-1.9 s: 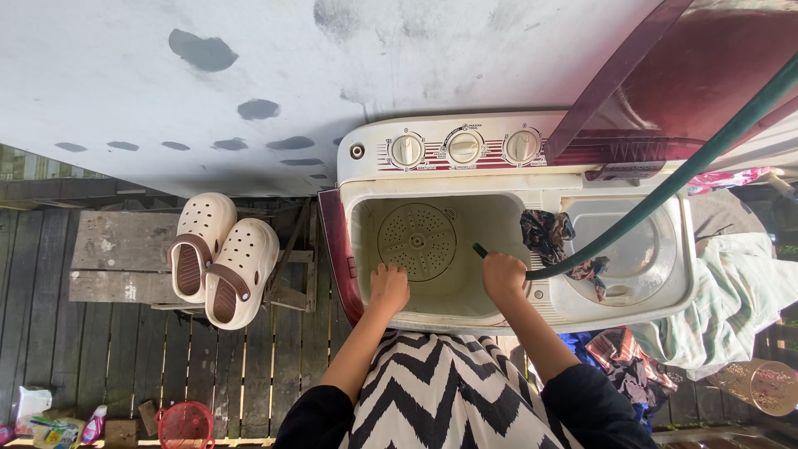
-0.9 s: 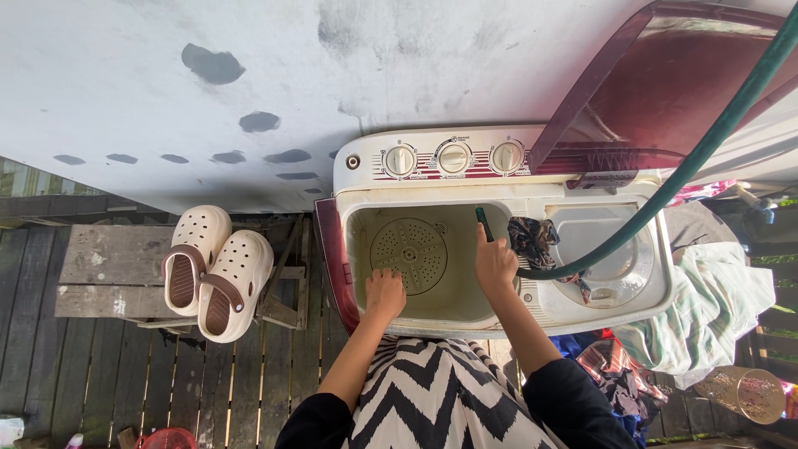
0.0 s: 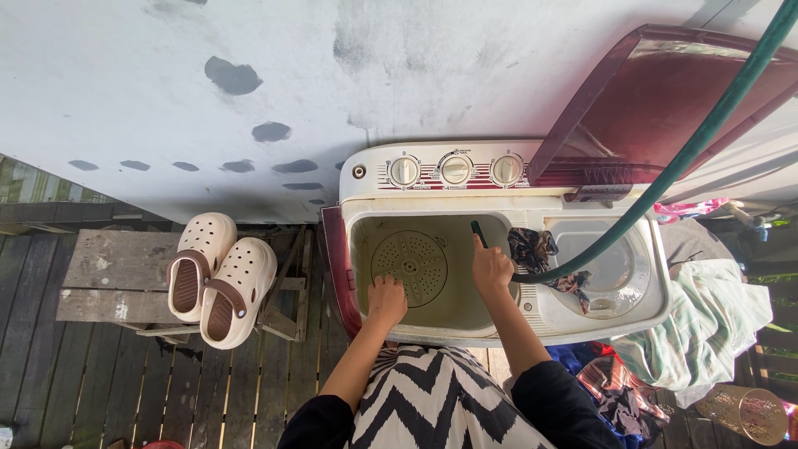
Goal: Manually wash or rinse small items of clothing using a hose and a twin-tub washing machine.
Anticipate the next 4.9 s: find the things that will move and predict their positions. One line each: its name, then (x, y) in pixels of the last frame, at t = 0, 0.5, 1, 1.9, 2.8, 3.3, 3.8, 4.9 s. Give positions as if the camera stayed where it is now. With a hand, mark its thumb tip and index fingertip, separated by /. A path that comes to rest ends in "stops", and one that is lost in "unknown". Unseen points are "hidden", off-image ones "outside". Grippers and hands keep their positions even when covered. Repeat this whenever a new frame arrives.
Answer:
green garden hose: (657, 188) (651, 180) (616, 183) (603, 169) (587, 163) (587, 160) (563, 159) (543, 164)
small dark patterned cloth: (536, 253) (536, 253) (536, 253) (554, 275) (503, 274) (489, 317) (463, 282) (459, 282)
left hand: (402, 297)/(395, 286) (438, 282)/(429, 261) (450, 266)/(444, 269) (443, 265)/(431, 254) (436, 262)/(429, 254) (448, 273)/(445, 272) (444, 272)/(444, 271) (443, 276)/(442, 277)
right hand: (484, 255)/(477, 232) (470, 284)/(471, 277) (482, 292)/(486, 296) (511, 253)/(510, 243) (470, 257)/(465, 246) (476, 314)/(473, 310) (452, 267)/(450, 272) (445, 277)/(452, 276)

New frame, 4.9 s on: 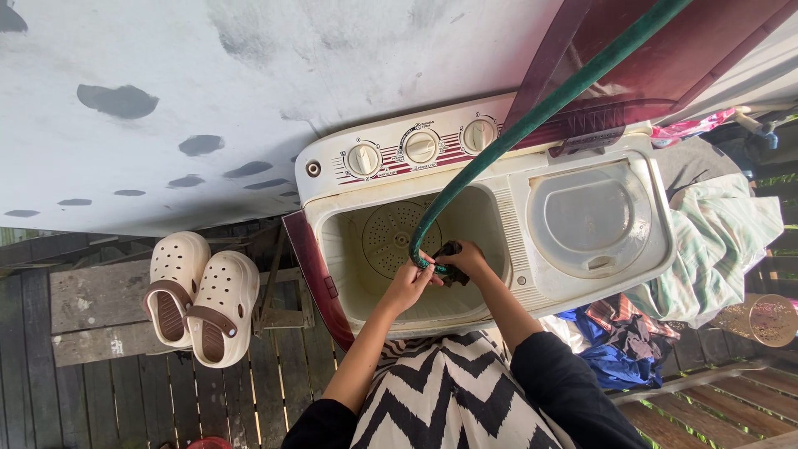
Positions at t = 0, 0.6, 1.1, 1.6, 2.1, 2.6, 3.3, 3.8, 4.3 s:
small dark patterned cloth: (451, 264) (444, 270) (450, 260) (445, 261) (443, 259) (444, 264) (452, 250) (508, 214) (504, 247)
right hand: (437, 259)/(444, 256) (433, 256)/(435, 261) (433, 254)/(440, 254) (439, 244)/(442, 244) (449, 242)/(443, 248) (430, 252)/(431, 249) (435, 242)/(447, 253) (498, 213)/(520, 199) (505, 260)/(504, 253)

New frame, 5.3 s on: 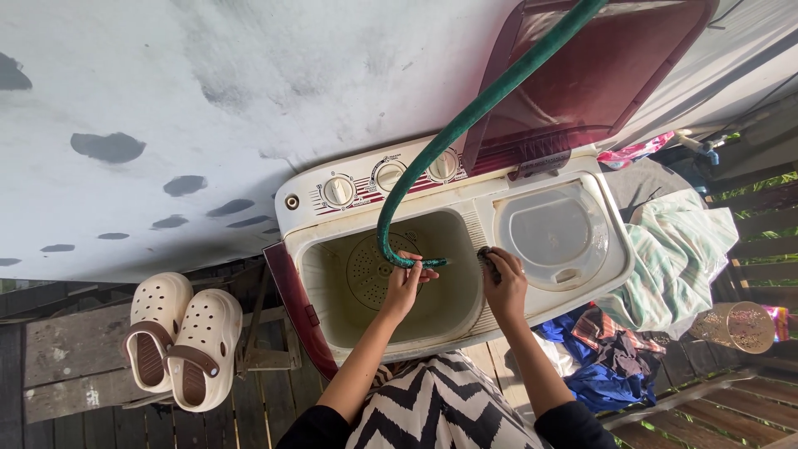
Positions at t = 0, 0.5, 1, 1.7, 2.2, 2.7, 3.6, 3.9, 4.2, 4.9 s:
green garden hose: (459, 125) (457, 127) (462, 126) (448, 128) (442, 133) (455, 151) (481, 143) (482, 156) (474, 157) (471, 159)
small dark patterned cloth: (487, 259) (465, 243) (457, 248) (467, 269) (468, 261) (482, 296) (394, 330) (414, 320) (394, 330) (418, 325)
left hand: (418, 262)/(421, 261) (415, 263)/(417, 263) (414, 261)/(416, 261) (415, 259)/(418, 259) (422, 265)/(424, 266) (428, 281)/(428, 281) (367, 291)/(358, 289) (371, 292)/(365, 284) (369, 292)/(367, 282) (363, 286)/(358, 279)
right hand: (485, 265)/(488, 252) (469, 255)/(460, 245) (458, 257)/(451, 248) (471, 284)/(462, 274) (467, 275)/(457, 268) (488, 309)/(478, 308) (389, 335)/(381, 339) (413, 328)/(406, 325) (398, 339)/(393, 331) (419, 333)/(420, 323)

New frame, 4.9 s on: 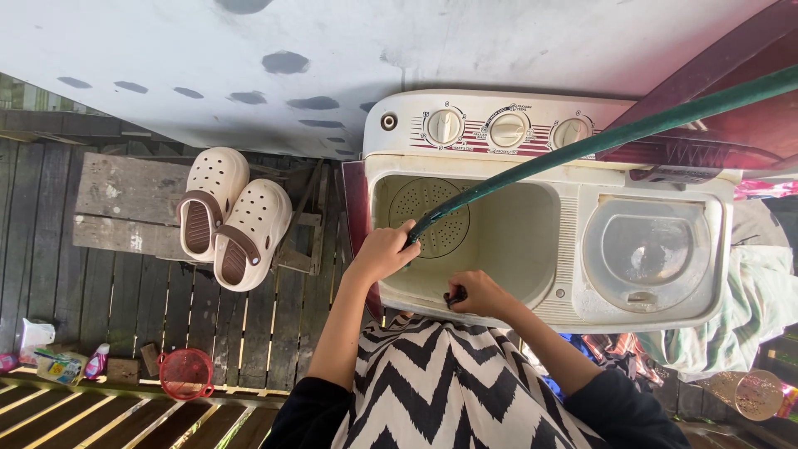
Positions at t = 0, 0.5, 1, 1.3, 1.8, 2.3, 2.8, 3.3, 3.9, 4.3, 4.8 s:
green garden hose: (591, 145) (583, 129) (581, 158) (593, 158) (581, 143) (583, 152) (582, 156) (583, 152) (562, 146) (551, 160) (553, 160)
small dark patterned cloth: (455, 297) (431, 271) (433, 265) (459, 253) (419, 251) (380, 260) (377, 255) (377, 265) (428, 245) (493, 252) (505, 258)
left hand: (418, 243)/(412, 232) (421, 237)/(417, 239) (409, 243)/(402, 238) (399, 228)/(389, 222) (393, 227)/(384, 219) (392, 229)/(382, 218) (388, 226)/(377, 217) (389, 225)/(380, 217) (422, 239)/(416, 236) (457, 253)/(452, 251) (472, 258)/(469, 258)
right hand: (454, 305)/(458, 296) (421, 240)/(410, 248) (415, 241)/(415, 253) (450, 228)/(456, 233) (417, 251)/(415, 233) (366, 244)/(366, 244) (374, 249)/(368, 245) (367, 244)/(365, 245) (417, 240)/(419, 240) (493, 256)/(495, 244) (504, 259)/(510, 253)

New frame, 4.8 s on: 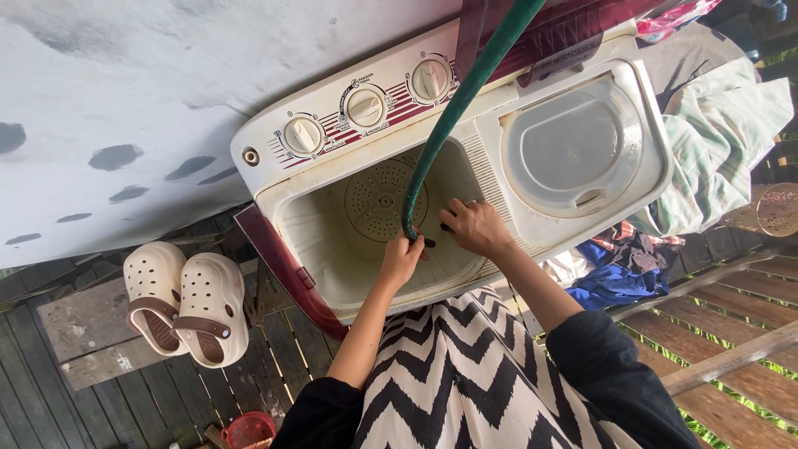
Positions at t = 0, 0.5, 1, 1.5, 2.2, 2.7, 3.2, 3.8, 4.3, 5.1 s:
green garden hose: (454, 110) (454, 101) (451, 89) (397, 90) (371, 81) (385, 89) (380, 81) (397, 74) (389, 67) (411, 53)
small dark patterned cloth: (448, 226) (447, 228) (449, 229) (566, 228) (571, 233) (569, 225) (624, 175) (544, 140) (545, 225) (461, 218)
translucent spin tub lid: (572, 145) (572, 145) (572, 145) (572, 145) (572, 145) (561, 162) (579, 142) (575, 82) (585, 66) (585, 66)
left hand: (422, 236)/(420, 237) (424, 235)/(424, 235) (426, 234)/(425, 234) (425, 228)/(426, 232) (437, 223)/(437, 225) (447, 228)/(446, 229) (448, 224)/(448, 224) (471, 223)/(468, 224) (464, 218)/(463, 218) (437, 211)/(435, 211)
right hand: (447, 226)/(450, 219) (445, 229)/(448, 220) (442, 231)/(440, 217) (561, 218)/(577, 213) (566, 234)/(570, 220) (576, 240)/(569, 223) (604, 169)/(625, 142) (533, 145)/(547, 90) (534, 258)/(544, 224) (480, 258)/(463, 243)

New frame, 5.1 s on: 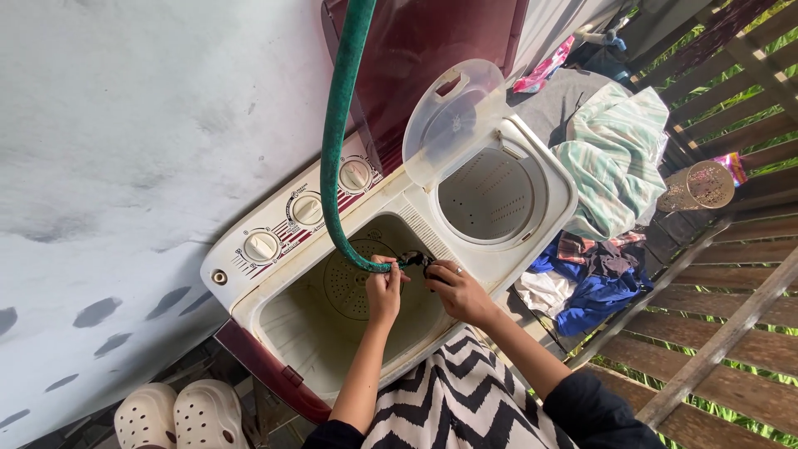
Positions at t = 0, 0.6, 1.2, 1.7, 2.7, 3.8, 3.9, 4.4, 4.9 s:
green garden hose: (332, 145) (336, 150) (302, 159) (290, 155) (316, 140) (333, 129) (337, 131) (347, 124) (374, 121)
small dark patterned cloth: (416, 262) (434, 254) (437, 246) (496, 230) (481, 249) (514, 227) (517, 219) (517, 209) (516, 183)
left hand: (395, 263)/(395, 263) (398, 263)/(398, 264) (392, 259)/(392, 259) (397, 258)/(396, 258) (436, 242)/(433, 245) (439, 242)/(435, 243) (440, 242)/(435, 245) (465, 239)/(458, 234) (466, 240)/(457, 236)
right hand: (445, 292)/(425, 283) (431, 271)/(447, 253) (446, 250)/(456, 247) (497, 228)/(498, 220) (495, 253)/(490, 252) (517, 211)/(517, 214) (524, 206)/(524, 208) (524, 215)/(530, 198) (527, 187)/(532, 172)

